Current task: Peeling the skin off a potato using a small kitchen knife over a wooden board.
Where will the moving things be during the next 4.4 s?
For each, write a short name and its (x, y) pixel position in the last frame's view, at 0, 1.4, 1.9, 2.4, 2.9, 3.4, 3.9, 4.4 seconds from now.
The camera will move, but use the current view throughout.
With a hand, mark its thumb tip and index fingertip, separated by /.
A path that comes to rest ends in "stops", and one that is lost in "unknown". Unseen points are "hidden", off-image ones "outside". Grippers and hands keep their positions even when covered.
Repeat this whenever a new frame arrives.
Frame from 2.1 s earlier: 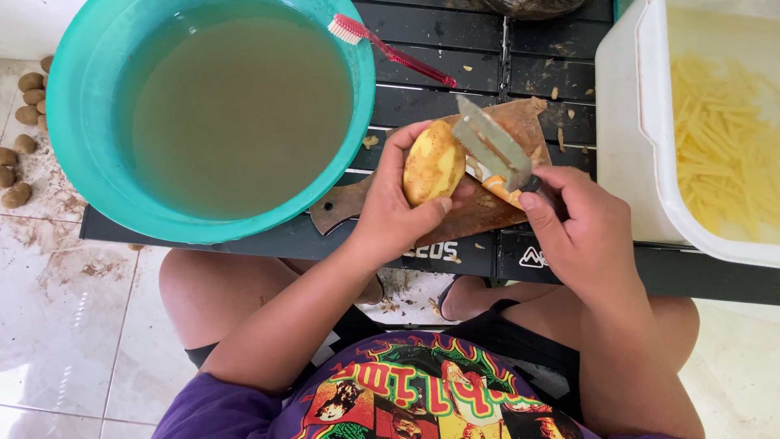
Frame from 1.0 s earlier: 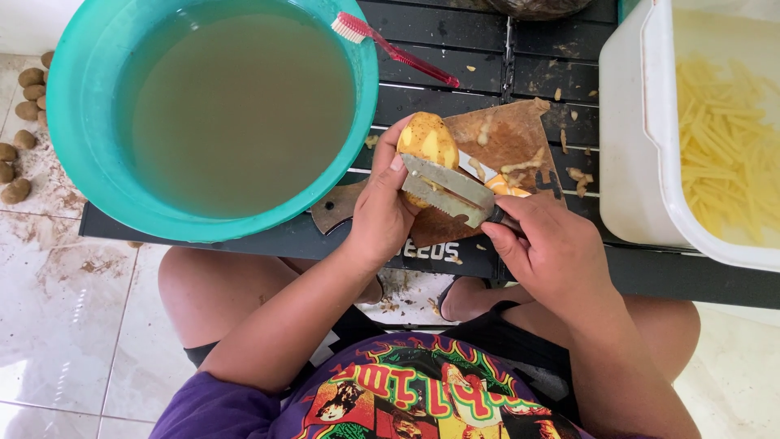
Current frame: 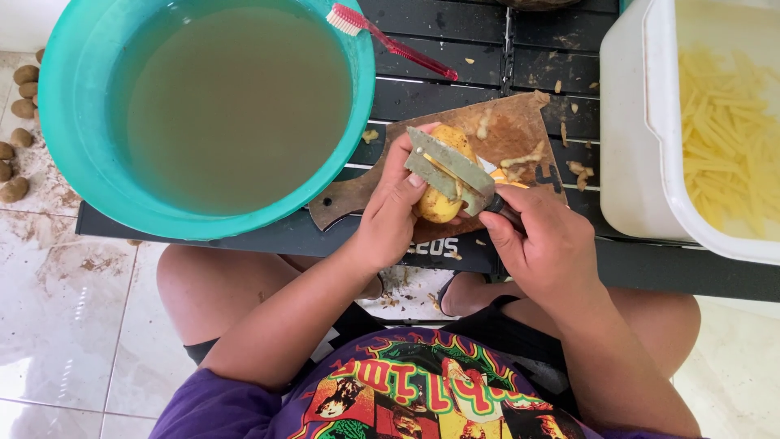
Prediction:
partly peeled potato: (444, 172) (432, 177) (469, 218) (428, 173) (417, 165) (422, 154) (428, 156) (428, 157)
wide slotted peeler knife with dark handle: (463, 178) (476, 172) (500, 157) (554, 135) (486, 165) (457, 205) (465, 196) (464, 194)
left hand: (411, 171)/(427, 126) (407, 180)/(421, 127) (441, 219)/(466, 172) (408, 184)/(411, 137) (394, 165)/(407, 125) (361, 170)/(396, 105) (459, 218)/(406, 105) (458, 215)/(409, 104)
right hand: (488, 213)/(500, 191) (498, 211)/(514, 192) (526, 203)/(535, 183) (556, 182)/(569, 175) (516, 195)/(516, 184) (488, 225)/(496, 208) (495, 222)/(504, 203) (493, 219)/(499, 203)

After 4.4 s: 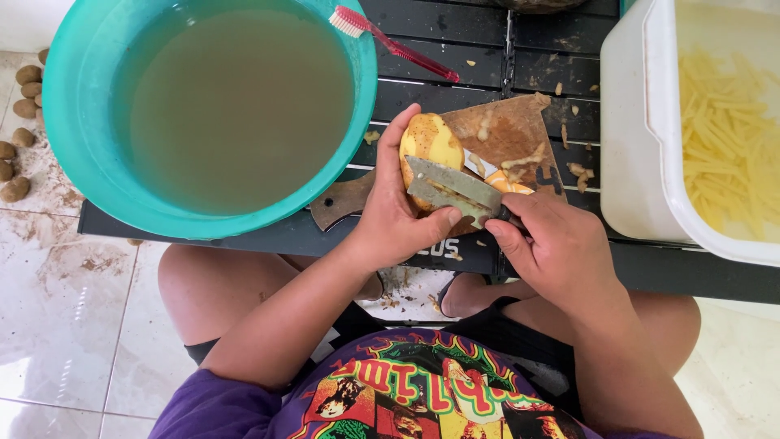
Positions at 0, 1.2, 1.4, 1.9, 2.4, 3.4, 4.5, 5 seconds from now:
partly peeled potato: (430, 159) (425, 157) (427, 160) (423, 167) (420, 166) (417, 158) (414, 158) (429, 171)
wide slotted peeler knife with dark handle: (466, 195) (470, 192) (471, 192) (472, 187) (525, 155) (502, 179) (505, 163) (511, 156)
left hand: (459, 216)/(411, 106) (466, 221)/(401, 101) (459, 215)/(402, 105) (453, 211)/(409, 113) (428, 188)/(407, 112) (459, 199)/(394, 98) (453, 193)/(392, 100) (430, 196)/(418, 122)
right hand: (495, 220)/(501, 205) (499, 217)/(508, 201) (498, 215)/(506, 199) (499, 215)/(507, 199) (530, 186)/(557, 177) (512, 208)/(531, 199) (524, 197)/(536, 191) (540, 202)/(539, 184)

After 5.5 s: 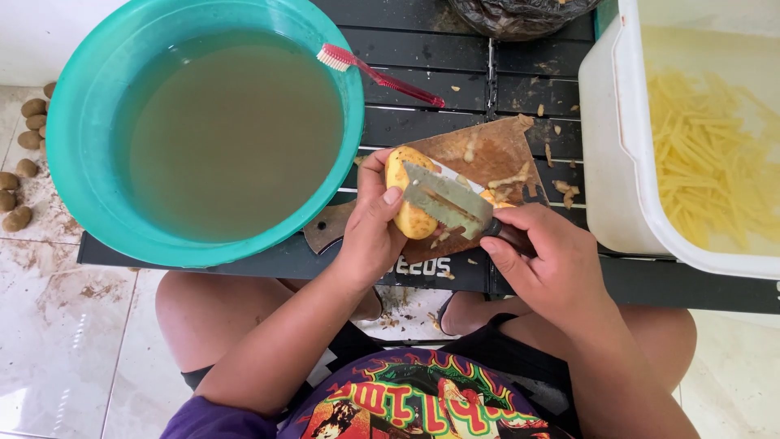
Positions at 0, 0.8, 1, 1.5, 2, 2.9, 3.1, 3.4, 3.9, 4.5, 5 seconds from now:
partly peeled potato: (412, 191) (417, 191) (420, 195) (444, 230) (417, 203) (435, 220) (437, 225) (425, 214) (449, 231) (427, 208) (421, 199)
wide slotted peeler knife with dark handle: (461, 207) (461, 209) (463, 210) (470, 203) (469, 207) (464, 210) (464, 209) (467, 209) (497, 182) (482, 193) (489, 185)
left hand: (392, 189)/(394, 150) (401, 207)/(397, 139) (405, 216)/(402, 142) (419, 241)/(435, 170) (404, 217)/(401, 156) (454, 254)/(435, 172) (450, 260)/(437, 179) (443, 244)/(414, 167) (454, 272)/(437, 193) (439, 238)/(408, 168) (431, 226)/(411, 154)
right hand: (488, 235)/(498, 212) (491, 239)/(502, 221) (493, 238)/(504, 220) (500, 234)/(510, 216) (498, 238)/(510, 218) (493, 244)/(507, 224) (493, 246)/(508, 224) (498, 242)/(511, 222) (518, 223)/(537, 207) (505, 233)/(525, 211) (514, 226)/(531, 206)

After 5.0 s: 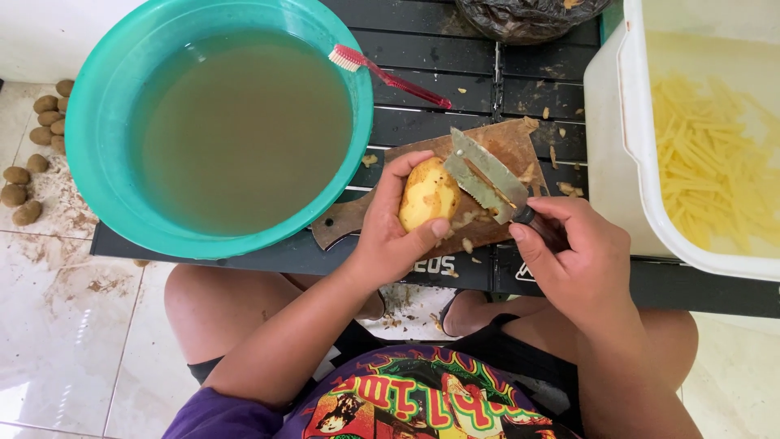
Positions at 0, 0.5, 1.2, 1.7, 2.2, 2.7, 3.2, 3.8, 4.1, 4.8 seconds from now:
partly peeled potato: (429, 196) (425, 197) (423, 190) (420, 188) (427, 184) (436, 183) (434, 186) (424, 196) (424, 195) (447, 221)
wide slotted peeler knife with dark handle: (495, 184) (496, 184) (500, 182) (497, 183) (485, 190) (465, 204) (463, 202) (468, 196) (469, 193) (501, 172)
left hand: (438, 222)/(420, 152) (428, 215)/(421, 155) (409, 204)/(410, 145) (414, 197)/(407, 142) (423, 202)/(414, 138) (445, 222)/(419, 135) (445, 214)/(424, 141) (454, 217)/(428, 160) (455, 216)/(427, 164) (463, 239)/(468, 180)
right hand: (519, 224)/(536, 205) (517, 227)/(538, 206) (522, 221)/(537, 202) (522, 222)/(536, 203) (513, 223)/(527, 200) (493, 230)/(502, 211) (491, 231)/(498, 215) (494, 230)/(505, 212) (491, 227)/(506, 213) (513, 214)/(535, 202)

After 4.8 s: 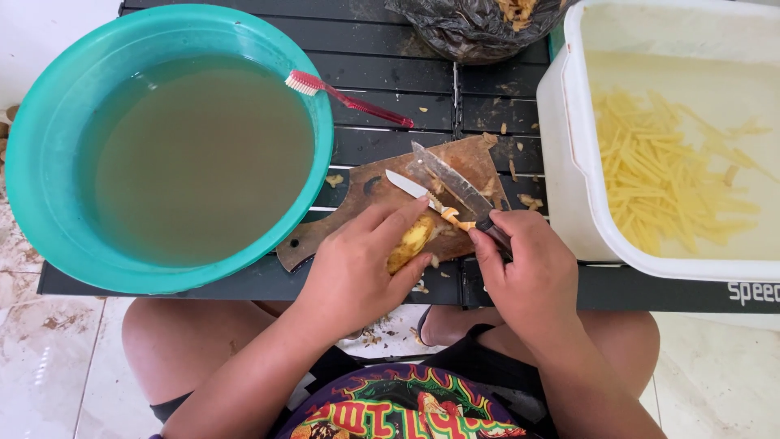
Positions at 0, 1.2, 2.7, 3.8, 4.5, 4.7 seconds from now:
partly peeled potato: (409, 241) (422, 253) (378, 208) (425, 248) (390, 225) (390, 225)
wide slotted peeler knife with dark handle: (461, 190) (454, 194) (465, 192) (468, 188) (456, 197) (449, 204)
small knife with orange patterned handle: (440, 207) (440, 207) (440, 207) (448, 209) (459, 221) (438, 182)
left hand: (426, 259)/(427, 201) (422, 273)/(430, 225) (384, 228)/(370, 178) (420, 282)/(432, 230) (384, 243)/(402, 198) (382, 245)/(398, 202)
right hand: (475, 230)/(494, 218) (471, 233)/(491, 221) (477, 239)/(501, 225) (472, 232)/(499, 225) (456, 241)/(487, 228) (460, 236)/(480, 228)

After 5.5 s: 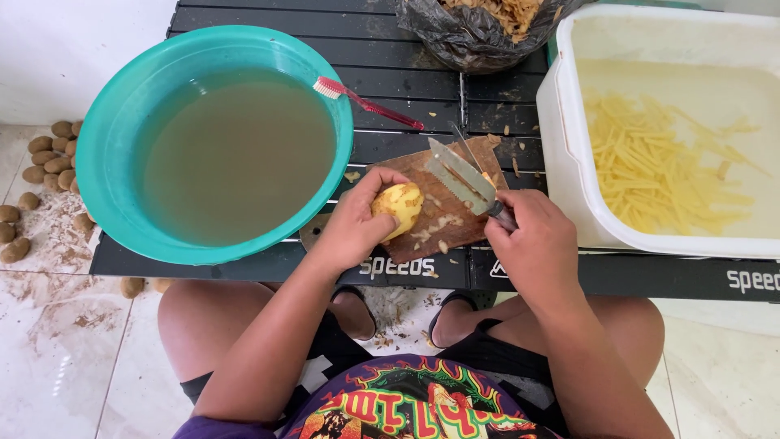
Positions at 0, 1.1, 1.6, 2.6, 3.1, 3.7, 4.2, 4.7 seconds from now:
partly peeled potato: (397, 210) (385, 204) (385, 204) (389, 205) (388, 204) (389, 202) (392, 194) (393, 192)
wide slotted peeler knife with dark handle: (470, 184) (489, 195) (489, 189) (495, 176) (494, 177) (494, 180) stops
small knife with orange patterned handle: (473, 160) hidden (460, 167) (478, 193) stops
left hand: (392, 219)/(404, 182) (379, 215)/(392, 176) (380, 214)/(392, 175) (384, 214)/(396, 176) (384, 212)/(396, 175) (386, 213)/(384, 176) (397, 213)/(389, 170) (405, 221)/(392, 169)
right hand: (497, 210)/(501, 194) (509, 228)/(508, 225) (502, 223)/(509, 220) (506, 223)/(520, 202) stops

